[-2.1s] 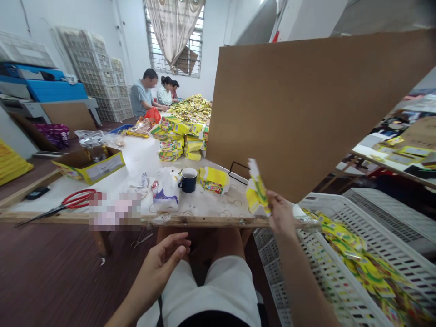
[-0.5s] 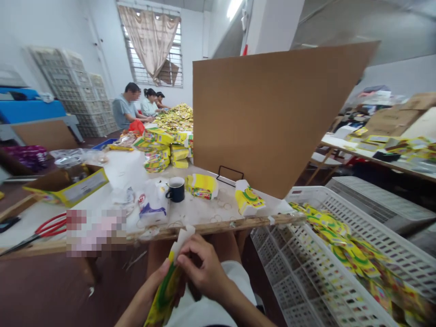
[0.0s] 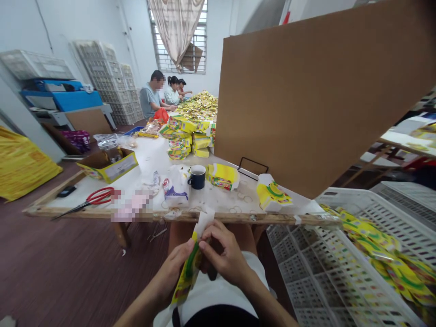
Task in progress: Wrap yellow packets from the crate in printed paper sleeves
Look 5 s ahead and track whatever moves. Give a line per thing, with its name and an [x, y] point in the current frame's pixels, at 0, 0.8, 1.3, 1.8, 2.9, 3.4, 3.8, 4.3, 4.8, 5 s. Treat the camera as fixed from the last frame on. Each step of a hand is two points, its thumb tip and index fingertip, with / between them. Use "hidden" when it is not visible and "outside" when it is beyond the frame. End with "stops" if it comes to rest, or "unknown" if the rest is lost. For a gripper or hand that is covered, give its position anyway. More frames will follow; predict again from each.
yellow printed paper sleeve: [190, 263] [188, 255] [198, 238] [202, 247] [200, 260] [204, 262] hidden hidden hidden hidden
yellow printed paper sleeve: hidden hidden hidden hidden hidden hidden hidden [265, 194] [184, 237] [185, 240]
left hand: [196, 239]/[208, 262] [193, 237]/[199, 240] [199, 244]/[198, 233] [203, 253]/[194, 228] [200, 258]/[199, 231] [204, 259]/[201, 230] [204, 256]/[202, 232] [199, 244]/[201, 229] [177, 231]/[188, 220] [180, 230]/[189, 220]
right hand: [201, 245]/[203, 249] [198, 252]/[196, 236] [203, 234]/[204, 238] [211, 239]/[207, 220] [201, 248]/[201, 231] [210, 237]/[207, 230] [320, 197]/[330, 193] [271, 200]/[270, 201] [192, 241]/[196, 240] [191, 246]/[195, 240]

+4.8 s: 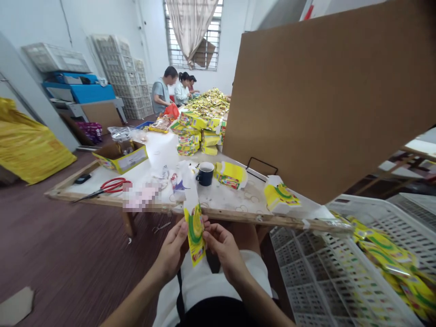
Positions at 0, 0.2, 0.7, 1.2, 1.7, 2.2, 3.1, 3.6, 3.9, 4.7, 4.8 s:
yellow printed paper sleeve: [194, 228] [196, 231] [199, 225] [204, 230] [209, 249] [205, 247] [276, 215] hidden hidden hidden hidden
yellow printed paper sleeve: hidden hidden hidden hidden hidden hidden hidden [281, 193] [272, 195] [185, 242] [188, 242]
left hand: [188, 222]/[198, 213] [191, 221]/[199, 213] [198, 226]/[193, 216] [202, 236]/[193, 212] [210, 253]/[201, 226] [205, 247]/[203, 221] [201, 234]/[197, 214] [203, 236]/[203, 224] [208, 235]/[209, 226] [190, 220]/[201, 235] [193, 223]/[203, 232]
right hand: [203, 232]/[205, 232] [201, 238]/[204, 233] [204, 232]/[208, 236] [211, 229]/[212, 208] [216, 224]/[214, 226] [216, 229]/[211, 222] [284, 214]/[281, 208] [295, 194]/[300, 203] [279, 202]/[276, 203] [202, 227]/[199, 219] [201, 224]/[200, 225]

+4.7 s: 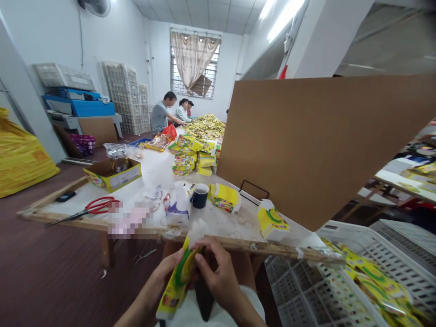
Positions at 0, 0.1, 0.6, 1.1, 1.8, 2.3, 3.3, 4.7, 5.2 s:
yellow printed paper sleeve: [180, 275] [182, 275] [189, 272] [200, 277] [198, 282] [196, 275] hidden hidden hidden
yellow printed paper sleeve: hidden hidden hidden hidden hidden hidden [277, 215] [186, 261] [191, 262]
left hand: [186, 249]/[197, 267] [189, 253]/[199, 264] [192, 258]/[196, 253] [194, 273]/[194, 242] [199, 275]/[198, 246] [195, 268]/[195, 242] [200, 259]/[199, 253] [183, 249]/[188, 249] [188, 256]/[181, 239]
right hand: [198, 257]/[194, 248] [197, 254]/[196, 255] [194, 261]/[188, 262] [210, 263]/[208, 242] [207, 262]/[202, 251] [201, 248]/[197, 239] [283, 219]/[290, 226] [190, 267]/[194, 271] [200, 251]/[199, 235]

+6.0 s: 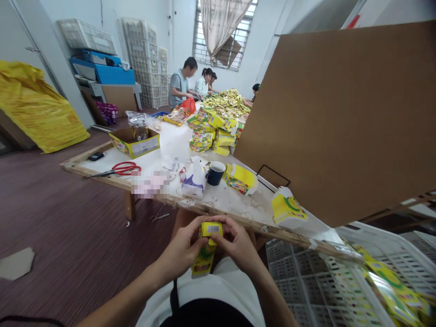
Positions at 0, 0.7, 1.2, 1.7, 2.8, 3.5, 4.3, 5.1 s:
yellow printed paper sleeve: [206, 247] [206, 243] [207, 263] [395, 246] hidden hidden hidden hidden
yellow printed paper sleeve: hidden hidden hidden hidden [297, 204] [200, 221] [199, 238] [209, 230]
left hand: [210, 240]/[216, 221] [210, 233]/[210, 217] [216, 238]/[220, 230] [216, 240]/[216, 223] [215, 235]/[213, 224] [198, 213]/[206, 208] [202, 216]/[218, 227] [206, 225]/[197, 203]
right hand: [215, 233]/[212, 222] [211, 229]/[211, 219] [215, 237]/[215, 232] [401, 250]/[399, 242] [318, 213]/[316, 213] [213, 226]/[210, 226] [214, 225]/[216, 210] [219, 223]/[223, 207]

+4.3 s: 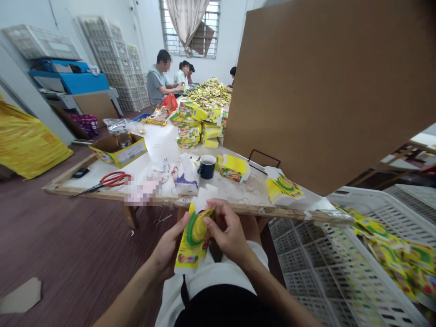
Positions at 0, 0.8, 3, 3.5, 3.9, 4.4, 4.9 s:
yellow printed paper sleeve: [194, 234] [203, 224] hidden hidden hidden hidden hidden
yellow printed paper sleeve: hidden hidden hidden [290, 187] [194, 221] [203, 250] [205, 233]
left hand: [193, 213]/[212, 220] [199, 220]/[189, 201] [206, 224]/[204, 213] [209, 226]/[207, 213] [194, 218]/[200, 211] [210, 232]/[219, 245] [207, 229]/[211, 229]

